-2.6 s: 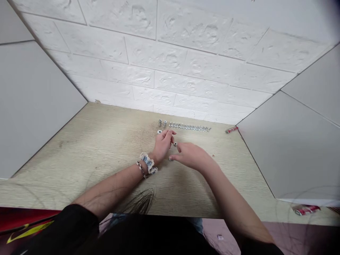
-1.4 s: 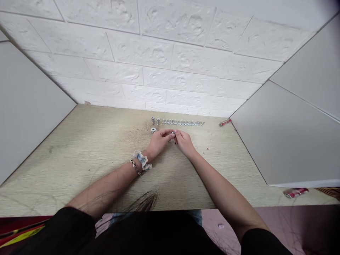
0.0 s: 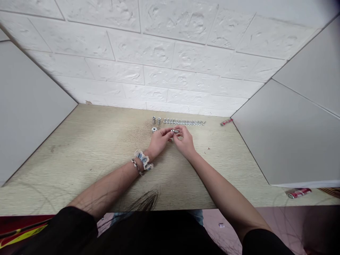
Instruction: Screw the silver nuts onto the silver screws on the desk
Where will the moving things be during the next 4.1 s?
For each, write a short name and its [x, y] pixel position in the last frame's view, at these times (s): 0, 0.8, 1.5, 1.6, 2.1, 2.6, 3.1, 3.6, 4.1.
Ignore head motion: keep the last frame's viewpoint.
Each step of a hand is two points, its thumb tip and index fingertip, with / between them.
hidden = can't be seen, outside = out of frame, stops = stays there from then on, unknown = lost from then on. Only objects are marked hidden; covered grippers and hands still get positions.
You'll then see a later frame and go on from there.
left hand: [175, 133]/[176, 129] [174, 135]/[176, 129] [173, 134]/[176, 130] [173, 134]/[175, 130] [173, 132]/[174, 127] [174, 133]/[174, 129] [172, 130]/[170, 137] stops
right hand: [173, 134]/[173, 129] [175, 131]/[173, 134] [174, 134]/[173, 131] [173, 134]/[172, 131] [178, 128]/[177, 131] [175, 129]/[172, 136] [172, 133]/[170, 134] [172, 135]/[168, 132] [171, 136]/[168, 131]

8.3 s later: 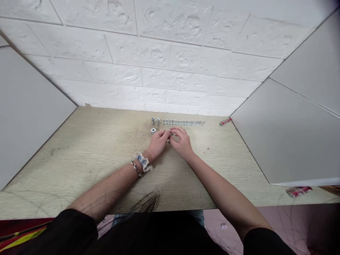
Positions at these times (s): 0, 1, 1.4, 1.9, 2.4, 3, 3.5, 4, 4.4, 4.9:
right hand: [171, 136]/[167, 134] [171, 137]/[169, 135] [173, 134]/[169, 134] [172, 136]/[170, 131] [172, 139]/[170, 133] [172, 133]/[169, 134] [172, 134]/[170, 135] [171, 135]/[170, 131] [171, 135]/[170, 136] [172, 132]/[172, 141]

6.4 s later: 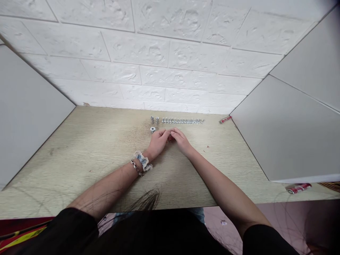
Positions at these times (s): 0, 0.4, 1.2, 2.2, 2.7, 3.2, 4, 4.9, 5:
right hand: [170, 133]/[171, 136] [174, 127]/[172, 140] [174, 127]/[169, 135] [173, 127]/[172, 140] [171, 132]/[169, 133] [170, 130]/[171, 138] [175, 127]/[174, 141] stops

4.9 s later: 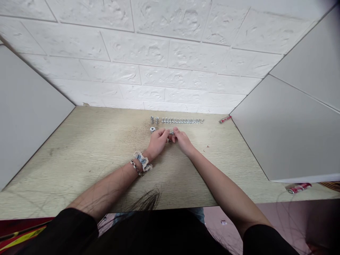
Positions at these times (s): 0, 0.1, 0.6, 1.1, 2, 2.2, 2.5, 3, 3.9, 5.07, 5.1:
right hand: [175, 126]/[175, 143] [175, 126]/[175, 142] [169, 131]/[169, 135] [171, 129]/[173, 141] [171, 129]/[170, 135] [170, 131]/[170, 134] [169, 134]/[171, 130] [173, 128]/[174, 139] [169, 132]/[169, 131] [172, 128]/[171, 136] [172, 128]/[171, 136]

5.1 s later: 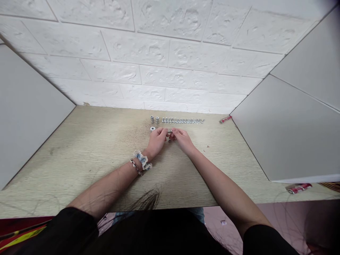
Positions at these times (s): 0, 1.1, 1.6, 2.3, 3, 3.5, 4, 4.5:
right hand: [172, 128]/[171, 136] [171, 128]/[170, 138] [170, 130]/[168, 135] [169, 132]/[168, 131] [169, 132]/[171, 134] [168, 133]/[171, 136] [172, 128]/[171, 137] [174, 127]/[173, 138]

